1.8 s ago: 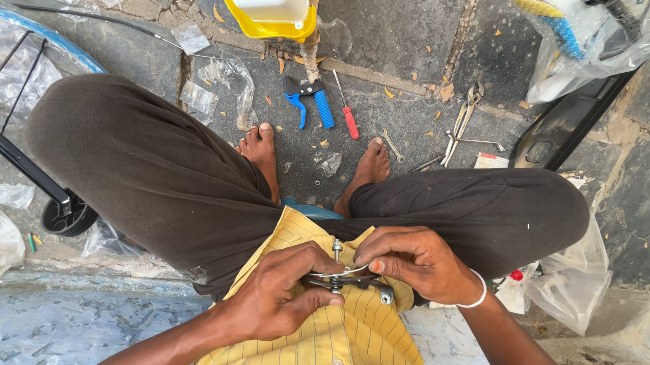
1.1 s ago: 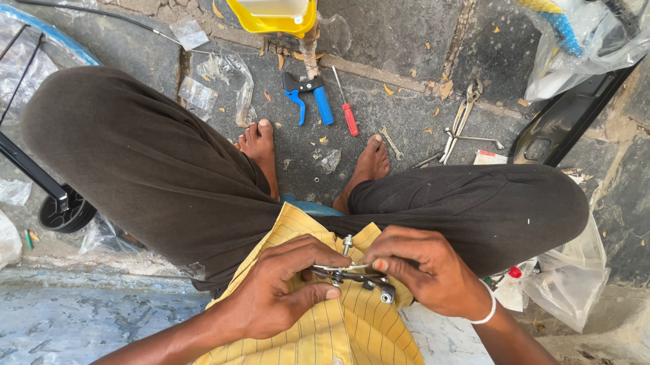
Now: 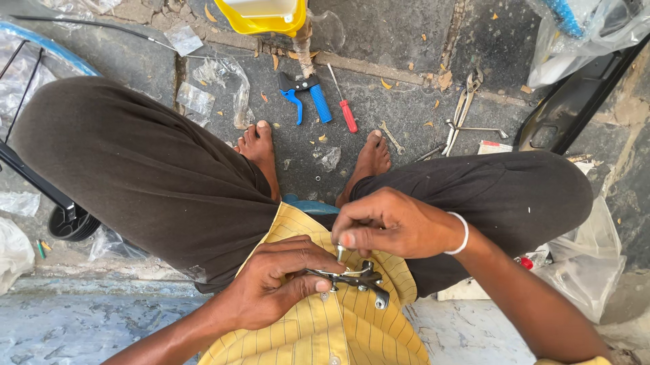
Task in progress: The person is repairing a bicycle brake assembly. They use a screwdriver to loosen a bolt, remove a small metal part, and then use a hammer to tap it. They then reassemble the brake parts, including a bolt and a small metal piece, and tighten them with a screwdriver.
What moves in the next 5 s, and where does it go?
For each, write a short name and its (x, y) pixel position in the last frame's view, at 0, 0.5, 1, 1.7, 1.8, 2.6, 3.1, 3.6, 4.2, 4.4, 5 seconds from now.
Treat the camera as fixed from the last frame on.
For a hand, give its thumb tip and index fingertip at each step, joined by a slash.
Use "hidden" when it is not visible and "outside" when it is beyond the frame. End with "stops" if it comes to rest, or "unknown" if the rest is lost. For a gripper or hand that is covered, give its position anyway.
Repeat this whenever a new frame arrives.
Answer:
black brake caliper: (353, 280) (353, 282) (352, 282) (354, 281) (353, 283) (352, 285) (352, 286) (351, 280) (350, 283) (352, 285) (381, 172)
long silver bolt: (339, 257) (339, 261) (338, 255) (339, 255) (339, 254) (339, 257) (339, 255) (338, 263) (342, 260) (344, 255) (393, 141)
curved silver brake spring: (351, 272) (352, 274) (351, 274) (351, 274) (350, 275) (349, 277) (348, 278) (335, 274) (345, 284) (347, 285) (376, 167)
left hand: (329, 287)/(341, 270) (328, 287)/(340, 272) (327, 287)/(338, 273) (327, 287)/(338, 272) (326, 287)/(339, 273) (326, 289)/(337, 275) (325, 289)/(337, 275) (323, 287)/(325, 270) (323, 294)/(321, 288) (320, 292)/(320, 290) (354, 168)/(359, 149)
right hand: (344, 240)/(339, 244) (339, 249)/(342, 256) (337, 242)/(334, 250) (346, 251)/(333, 250) (340, 243)/(334, 250) (336, 240)/(335, 247) (336, 251)/(337, 257) (338, 251)/(343, 260) (348, 284)/(334, 277) (334, 284)/(332, 279) (382, 152)/(372, 155)

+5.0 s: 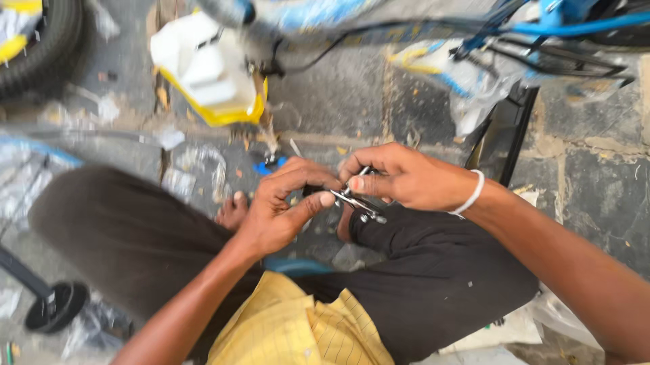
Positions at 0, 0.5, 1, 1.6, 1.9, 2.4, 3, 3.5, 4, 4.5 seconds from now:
black brake caliper: (352, 202) (362, 154) (381, 151) (376, 153) (393, 154) (402, 151) (398, 151) stops
long silver bolt: (359, 177) hidden hidden hidden (391, 158) (399, 166) (392, 163) (388, 165) stops
left hand: (330, 200)/(333, 185) (368, 160)/(361, 165) (377, 152)/(367, 153) (370, 141)/(367, 145) (383, 144)/(381, 148) (396, 154)/(390, 155) (393, 156)/(386, 154) stops
right hand: (350, 186)/(345, 191) (369, 166)/(364, 171) (378, 161)/(374, 160) (369, 178)/(374, 166) (394, 162)/(398, 150) (396, 165)/(394, 162) (399, 166)/(391, 164) (398, 165)/(386, 168) (390, 170)/(379, 164) (391, 171)/(380, 165)

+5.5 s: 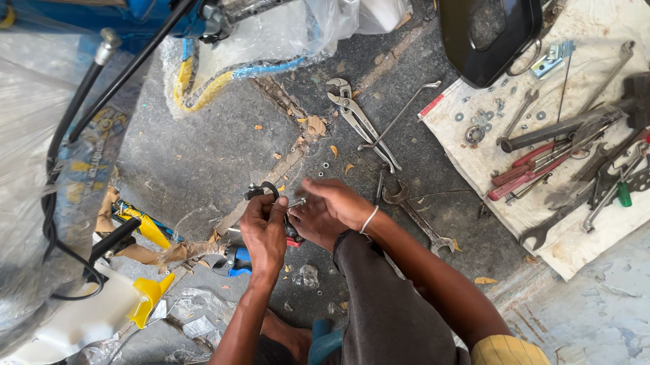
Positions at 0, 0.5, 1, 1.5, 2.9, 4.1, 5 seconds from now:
black brake caliper: (276, 201) (276, 201) (222, 158) (234, 167) stops
long silver bolt: (297, 204) (301, 202) (337, 178) hidden hidden hidden hidden
metal hammer: (579, 124) (579, 124) (579, 124) (579, 124) (579, 124) (579, 124) (622, 127)
left hand: (282, 198)/(277, 200) (283, 199)/(279, 202) (249, 164)/(241, 163) (323, 201)/(326, 189) (287, 175)/(284, 165) (329, 182)/(333, 175) (356, 165)/(356, 151)
right hand: (307, 196)/(298, 197) (315, 199)/(301, 189) (341, 180)/(337, 170) (338, 193)/(332, 187) (387, 193)/(385, 190) (420, 223)/(430, 205) (595, 121)/(600, 127)

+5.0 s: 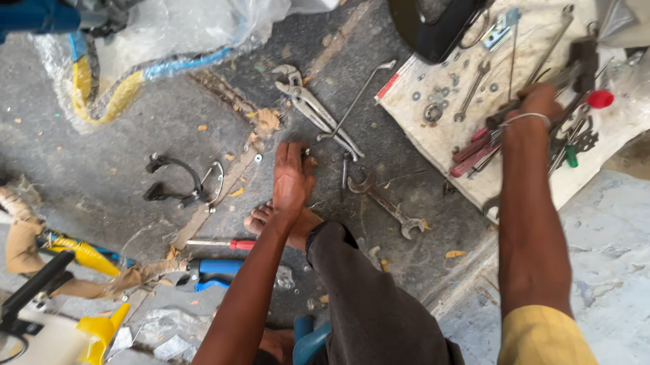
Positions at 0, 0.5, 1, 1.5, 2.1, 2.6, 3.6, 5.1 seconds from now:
metal hammer: (554, 89) (432, 166) (367, 187) (337, 183) (331, 180) (336, 179) (327, 180) (328, 182)
left hand: (307, 161)/(304, 146) (306, 156)/(297, 148) (301, 155)/(299, 145) (306, 159)/(302, 154) (304, 163)/(301, 158) (304, 161)/(302, 161) (302, 162)/(305, 158) (302, 167)/(302, 165)
right hand: (530, 85)/(534, 89) (407, 188)/(414, 203) (357, 216)/(368, 226) (342, 211)/(356, 225) (343, 205)/(356, 217) stops

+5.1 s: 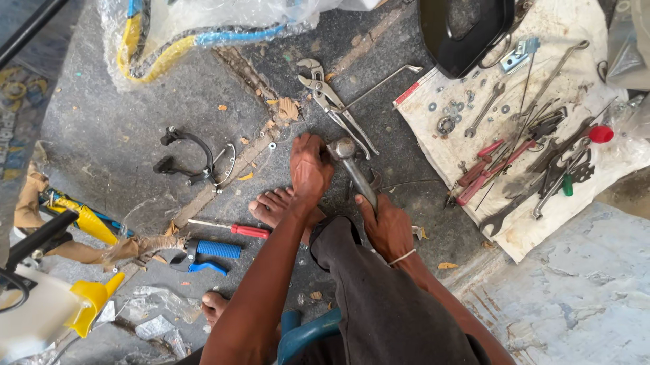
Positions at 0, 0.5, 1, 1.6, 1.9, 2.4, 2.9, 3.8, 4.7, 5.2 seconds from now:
black brake caliper: (191, 157) (191, 157) (191, 157) (191, 157) (184, 156) (200, 187) (232, 203) (241, 209) (248, 214) (251, 212)
long silver bolt: hidden hidden (323, 168) (296, 196) (294, 193) (291, 187) (267, 200) (276, 210) stops
metal hammer: (354, 172) (375, 164) (396, 173) stops
left hand: (323, 158)/(324, 156) (328, 155)/(324, 150) (327, 175)/(323, 173) (287, 204)/(292, 204) (215, 178)/(200, 164) (199, 180)/(205, 177) (242, 208)/(246, 211) (251, 213)/(253, 219) (249, 214)/(256, 220) (252, 212)/(259, 221)
right hand: (361, 200)/(374, 213) (381, 192)/(380, 215) (369, 185)/(373, 165) (300, 203)/(294, 188) (300, 193)/(292, 182) (293, 192)/(287, 181) (280, 206)/(276, 189) (290, 212)/(284, 196) (306, 183)/(297, 214) (304, 189)/(291, 173)

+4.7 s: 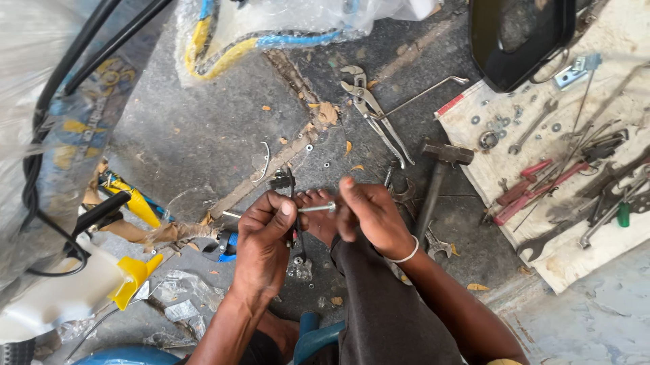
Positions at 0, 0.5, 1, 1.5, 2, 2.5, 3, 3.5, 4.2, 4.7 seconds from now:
black brake caliper: (290, 203) (294, 201) (294, 204) (300, 202) (306, 202) (312, 206) (316, 207) (314, 204) (312, 206) (311, 208)
left hand: (290, 203)/(295, 210) (292, 202)/(297, 211) (293, 202)/(297, 212) (290, 205)/(291, 213) (294, 203)/(299, 210) (298, 208)/(300, 214) (306, 203)/(309, 208) stops
right hand: (347, 181)/(333, 210) (344, 187)/(333, 170) (344, 188)/(335, 173) (337, 215)/(319, 194) (349, 209)/(344, 169) (333, 222)/(312, 208) (352, 206)/(332, 193) (339, 197)/(332, 179) (332, 200)/(328, 177) (331, 195)/(328, 180)

